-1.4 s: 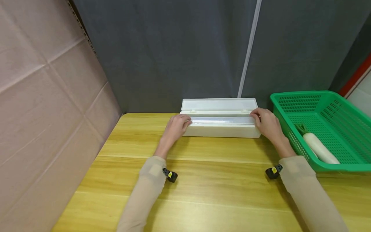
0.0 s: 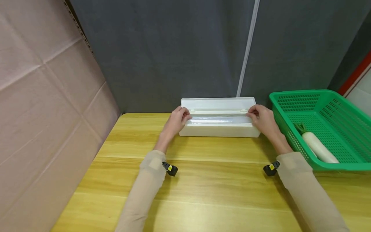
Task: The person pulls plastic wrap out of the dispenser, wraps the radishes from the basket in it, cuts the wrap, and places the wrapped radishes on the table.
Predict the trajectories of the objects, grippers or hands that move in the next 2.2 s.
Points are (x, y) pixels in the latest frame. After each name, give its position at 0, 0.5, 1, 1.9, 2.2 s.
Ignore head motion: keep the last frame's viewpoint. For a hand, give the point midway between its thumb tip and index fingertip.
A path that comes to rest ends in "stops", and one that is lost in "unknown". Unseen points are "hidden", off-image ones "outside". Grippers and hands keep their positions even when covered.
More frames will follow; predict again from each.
clear plastic wrap sheet: (219, 117) (219, 116) (219, 113) (219, 105) (219, 102)
left hand: (189, 116) (187, 114) (186, 108) (183, 93) (182, 88)
right hand: (250, 114) (251, 111) (254, 104) (259, 87) (261, 81)

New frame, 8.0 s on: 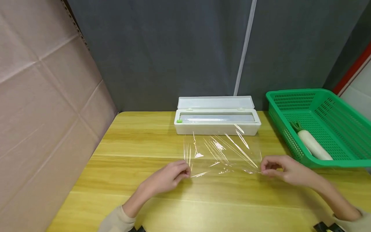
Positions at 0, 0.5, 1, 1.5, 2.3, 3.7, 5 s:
left hand: (188, 178) (183, 180) (182, 183) (184, 176) (183, 176) (184, 174) (185, 173)
right hand: (265, 175) (258, 181) (258, 185) (254, 181) (250, 175) (285, 125) (313, 135)

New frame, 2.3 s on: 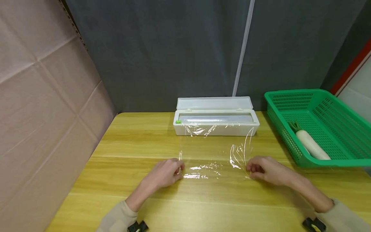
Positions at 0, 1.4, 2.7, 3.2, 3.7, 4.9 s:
white radish with green top: (309, 142) (309, 142) (309, 142) (310, 138) (310, 134) hidden
right hand: (249, 175) (283, 125) (311, 134) unknown

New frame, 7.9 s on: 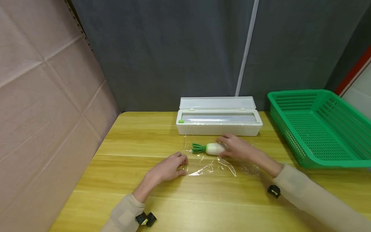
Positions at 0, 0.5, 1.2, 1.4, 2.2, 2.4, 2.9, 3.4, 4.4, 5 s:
clear plastic wrap sheet: (221, 155) (221, 154) (220, 155) (220, 155) (220, 153) (220, 151) (220, 144) (220, 141) stops
left hand: (187, 171) (187, 171) (185, 175) (184, 176) (182, 169) (181, 166) (180, 154) (182, 142) (184, 138) (183, 139)
right hand: (218, 150) (227, 148) (246, 158) (250, 167) (257, 172) (258, 168) (260, 155) (257, 141) (252, 141) (251, 141)

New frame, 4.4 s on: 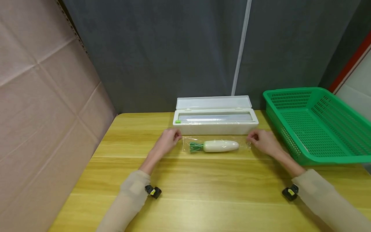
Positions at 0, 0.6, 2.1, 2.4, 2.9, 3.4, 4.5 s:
left hand: (181, 138) (181, 139) (180, 140) (178, 138) (175, 129) (177, 122) (183, 120)
right hand: (249, 140) (248, 140) (252, 137) (254, 132) (245, 124) (227, 121) (192, 120)

